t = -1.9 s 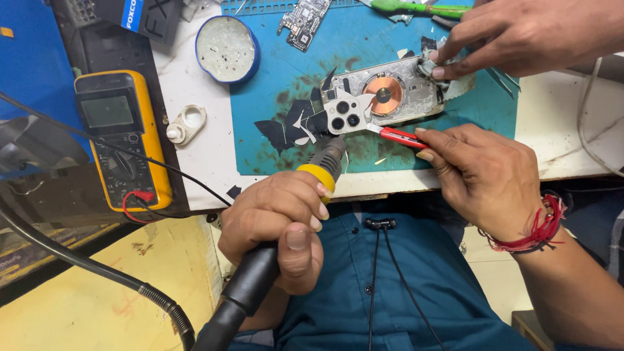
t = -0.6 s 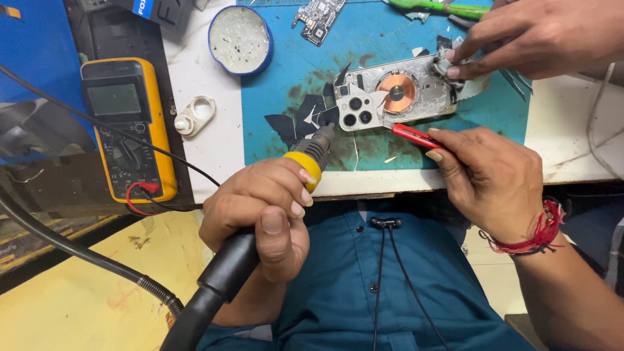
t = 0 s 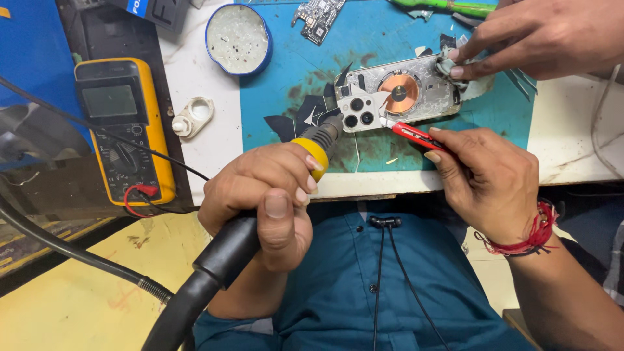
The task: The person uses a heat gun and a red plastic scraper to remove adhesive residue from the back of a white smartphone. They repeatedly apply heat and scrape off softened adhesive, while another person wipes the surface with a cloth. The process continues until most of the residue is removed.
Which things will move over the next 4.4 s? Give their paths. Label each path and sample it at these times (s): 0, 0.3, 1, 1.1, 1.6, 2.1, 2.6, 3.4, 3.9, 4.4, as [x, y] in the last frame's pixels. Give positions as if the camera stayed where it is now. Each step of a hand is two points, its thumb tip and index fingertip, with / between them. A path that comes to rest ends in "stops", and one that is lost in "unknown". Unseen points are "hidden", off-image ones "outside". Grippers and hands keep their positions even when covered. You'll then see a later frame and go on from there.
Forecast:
black heat gun with yellow collar: [286, 182] [283, 185] [271, 157] [283, 149] [320, 139] [347, 171] [130, 275] [33, 139] [38, 151] [38, 151]
red scraper knife: [426, 141] [426, 142] [426, 144] [426, 143] [433, 136] [479, 148] [503, 178] [498, 162] [501, 164] [430, 204]
left hand: [278, 193]/[277, 200] [276, 196]/[277, 203] [271, 154]/[271, 165] [287, 146]/[284, 159] [335, 124]/[330, 151] [365, 167]/[351, 187] outside/[70, 305] [46, 197]/[88, 158] [265, 187]/[270, 191] [416, 221]/[429, 185]
right hand: [428, 151]/[435, 131] [428, 152]/[435, 132] [428, 154]/[435, 134] [428, 153]/[435, 133] [436, 145]/[444, 124] [484, 160]/[497, 146] [524, 78]/[464, 81] [504, 65]/[476, 62] [507, 69]/[475, 63] [502, 71]/[473, 65]

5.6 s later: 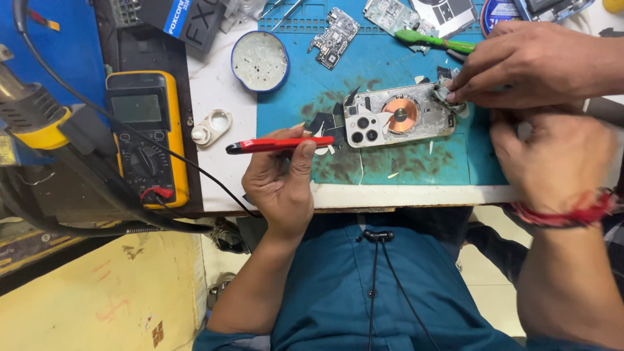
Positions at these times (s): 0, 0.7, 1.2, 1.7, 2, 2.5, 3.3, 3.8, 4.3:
red scraper knife: [285, 145] [286, 145] [299, 142] [295, 149] [291, 175] [298, 157] [306, 159] stops
metal tweezers: hidden [479, 146] [457, 123] [485, 173] [493, 189] [539, 136] stops
left hand: [308, 147]/[299, 133] [308, 144]/[302, 133] [322, 140]/[311, 131] [322, 144]/[312, 135] [301, 182]/[296, 161] [317, 149]/[308, 125] [326, 146]/[322, 134] stops
right hand: [464, 108]/[451, 88] [433, 139]/[438, 118] [422, 126]/[434, 113] [460, 163]/[470, 148] [483, 178]/[489, 168] [482, 164]/[507, 144] [386, 171]/[394, 139] [389, 168]/[391, 141] [394, 164]/[390, 144]

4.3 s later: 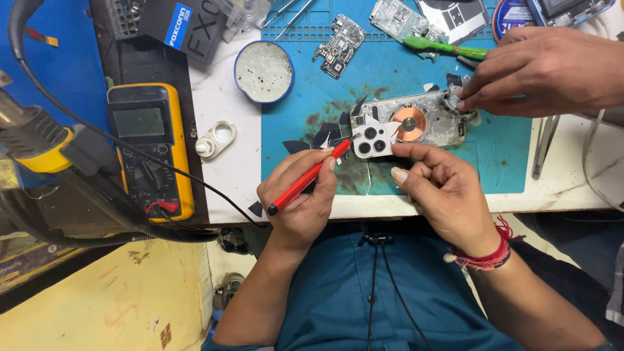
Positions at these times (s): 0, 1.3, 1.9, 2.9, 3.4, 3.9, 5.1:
red scraper knife: [311, 175] [356, 228] [564, 228] [431, 183] [421, 128] [430, 161] [509, 68]
white smartphone with exposed back: [408, 124] [408, 124] [408, 124] [398, 126] [395, 121] [384, 142] [362, 155]
long thin metal tweezers: [294, 19] [294, 19] [294, 19] [294, 19] [294, 19] [294, 19] [290, 32]
left hand: [331, 161]/[327, 149] [373, 210]/[365, 198] [378, 217]/[360, 192] [386, 220]/[379, 217] [374, 207]/[372, 196] [363, 198]/[364, 176] [355, 203]/[346, 157]
right hand: [398, 176]/[394, 153] [385, 217]/[400, 190] [539, 187]/[545, 174] [407, 191]/[410, 153] [394, 154]/[409, 107] [384, 164]/[414, 136] [309, 22]/[311, 13]

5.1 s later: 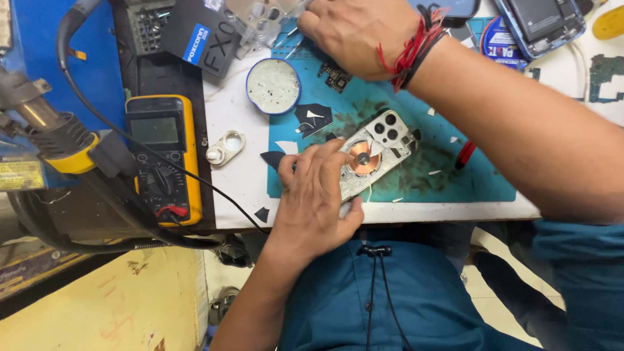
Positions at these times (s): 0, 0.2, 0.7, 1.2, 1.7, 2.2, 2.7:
long thin metal tweezers: [300, 43] [306, 46] [566, 32] [496, 156] [480, 153] [465, 158] [466, 157]
left hand: [356, 200]/[349, 156] [372, 194]/[343, 144] [373, 192]/[356, 136] [385, 161]/[362, 116] [386, 157]/[369, 121] stops
right hand: [316, 35]/[318, 27] [330, 55]/[329, 44] [568, 48]/[589, 30] [468, 159]/[477, 142] [447, 154]/[456, 133] [437, 157]/[438, 152] [435, 156]/[437, 150]

